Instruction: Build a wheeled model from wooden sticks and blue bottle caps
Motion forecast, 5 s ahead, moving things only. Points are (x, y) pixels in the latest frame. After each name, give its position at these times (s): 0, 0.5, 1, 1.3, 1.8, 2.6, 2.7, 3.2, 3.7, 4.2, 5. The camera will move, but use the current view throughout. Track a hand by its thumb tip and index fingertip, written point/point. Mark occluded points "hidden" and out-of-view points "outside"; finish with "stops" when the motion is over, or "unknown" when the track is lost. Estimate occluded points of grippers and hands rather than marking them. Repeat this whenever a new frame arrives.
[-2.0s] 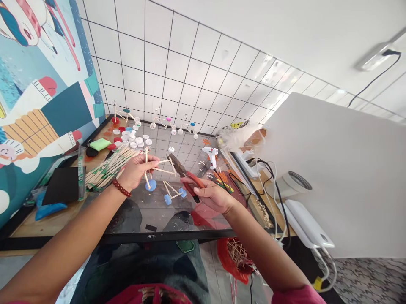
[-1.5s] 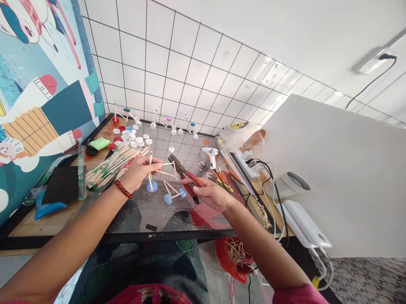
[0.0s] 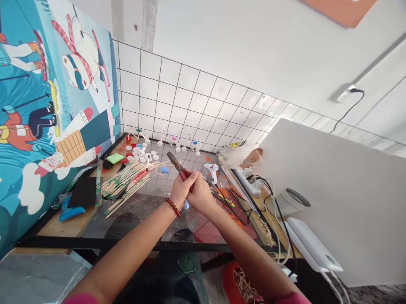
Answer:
red-handled pliers: (180, 168) (185, 163) (179, 167) (180, 166) (184, 165) (194, 168) (197, 173) (192, 188) (191, 185) (187, 183) (187, 183)
wooden stick frame with upright post and blue cap wheel: (160, 165) (167, 156) (163, 164) (166, 163) (170, 159) (173, 168) (171, 169) (166, 178) (172, 181) stops
right hand: (185, 186)/(185, 172) (185, 178)/(182, 175) (181, 180)/(178, 176) (182, 179)/(181, 179) (183, 180)/(181, 181) (191, 184)/(191, 178) (195, 184)/(197, 179) (194, 199)/(200, 191) (190, 189)/(191, 182) (179, 184)/(178, 185) (179, 187)/(178, 184)

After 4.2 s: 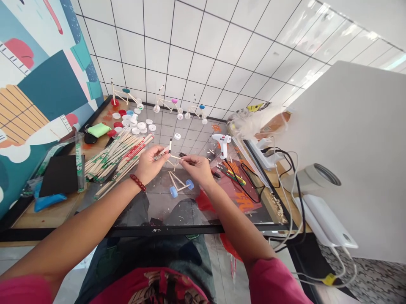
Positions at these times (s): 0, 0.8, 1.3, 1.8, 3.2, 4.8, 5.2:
left hand: (170, 155)/(168, 153) (170, 155)/(169, 153) (171, 157)/(170, 148) (175, 165)/(171, 147) (169, 157)/(168, 150) (165, 151)/(164, 149) (165, 151)/(165, 152)
right hand: (180, 161)/(179, 162) (180, 165)/(179, 161) (182, 164)/(180, 161) (184, 164)/(182, 160) (190, 161)/(187, 157) unknown

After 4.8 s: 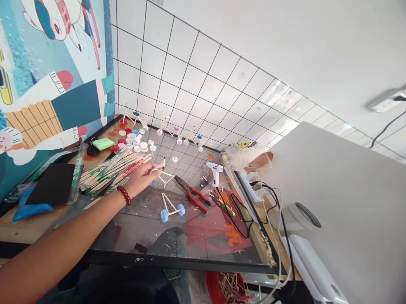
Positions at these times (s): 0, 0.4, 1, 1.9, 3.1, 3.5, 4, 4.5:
red-handled pliers: (192, 193) (192, 193) (192, 193) hidden (195, 190) (190, 194) (182, 188) (174, 190)
wooden stick frame with upright post and blue cap wheel: (164, 176) (165, 177) (165, 178) (165, 178) (164, 176) (162, 179) (161, 178) (155, 178)

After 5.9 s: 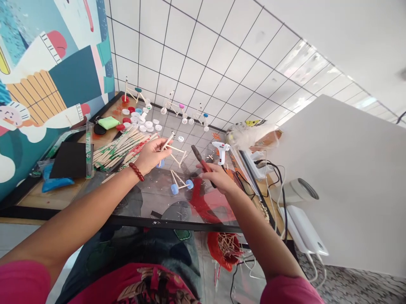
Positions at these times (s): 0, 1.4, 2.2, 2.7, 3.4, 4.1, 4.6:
red-handled pliers: (204, 164) (191, 151) (198, 152) (193, 162) (188, 162) (202, 153) (194, 156)
wooden stick frame with upright post and blue cap wheel: (174, 151) (174, 160) (178, 158) (171, 152) (167, 152) (177, 155) (179, 161)
left hand: (175, 152)/(173, 144) (181, 162)/(179, 151) (178, 154)/(175, 157) (168, 150)/(167, 154) (166, 150)/(158, 156) (177, 152)/(174, 153) (179, 155)/(175, 156)
right hand: (201, 176)/(196, 168) (184, 160)/(186, 163) (189, 158)/(191, 159) (195, 172)/(190, 168) (193, 171)/(187, 165) (191, 161)/(191, 157) (185, 164)/(186, 164)

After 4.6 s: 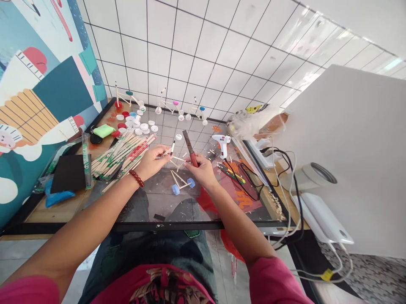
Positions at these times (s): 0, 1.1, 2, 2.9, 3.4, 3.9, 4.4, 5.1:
red-handled pliers: (192, 154) (188, 148) (201, 141) (194, 157) (193, 145) (181, 147) stops
wooden stick frame with upright post and blue cap wheel: (176, 160) (167, 155) (174, 157) (173, 168) (186, 162) (180, 166) (182, 168) (175, 167)
left hand: (174, 155)/(172, 157) (178, 168)/(179, 164) (161, 153)/(164, 155) (173, 150)/(172, 152) (176, 151)/(177, 151) (176, 151)/(175, 153) (178, 154)/(176, 157) (171, 152)/(171, 149)
right hand: (184, 163)/(184, 162) (182, 158)/(182, 160) (193, 154)/(193, 152) (195, 169)/(187, 162) (188, 155)/(188, 156) (179, 158)/(182, 160) (181, 157)/(184, 160) (181, 152)/(181, 158)

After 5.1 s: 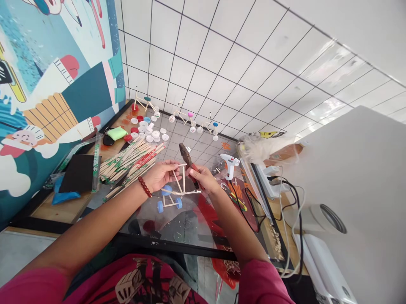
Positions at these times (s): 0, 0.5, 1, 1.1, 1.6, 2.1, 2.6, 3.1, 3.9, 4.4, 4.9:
wooden stick frame with upright post and blue cap wheel: (180, 183) (176, 173) (175, 174) (175, 174) (176, 179) (178, 182) (179, 181) (182, 180) (180, 179) stops
left hand: (179, 167)/(179, 165) (169, 160)/(171, 159) (170, 162)/(171, 160) (170, 162)/(172, 161) (172, 165)/(173, 163) (175, 166)/(175, 164) (182, 161)/(182, 158) (182, 164)/(181, 168) (175, 164)/(176, 169) stops
right hand: (189, 171)/(187, 175) (185, 180)/(182, 173) (184, 181)/(180, 171) (184, 181)/(181, 173) (186, 178)/(183, 176) (190, 180)/(187, 169) (192, 180)/(192, 166) (193, 178)/(194, 172) (191, 176)/(193, 172) (198, 179)/(197, 162) (194, 180)/(186, 176)

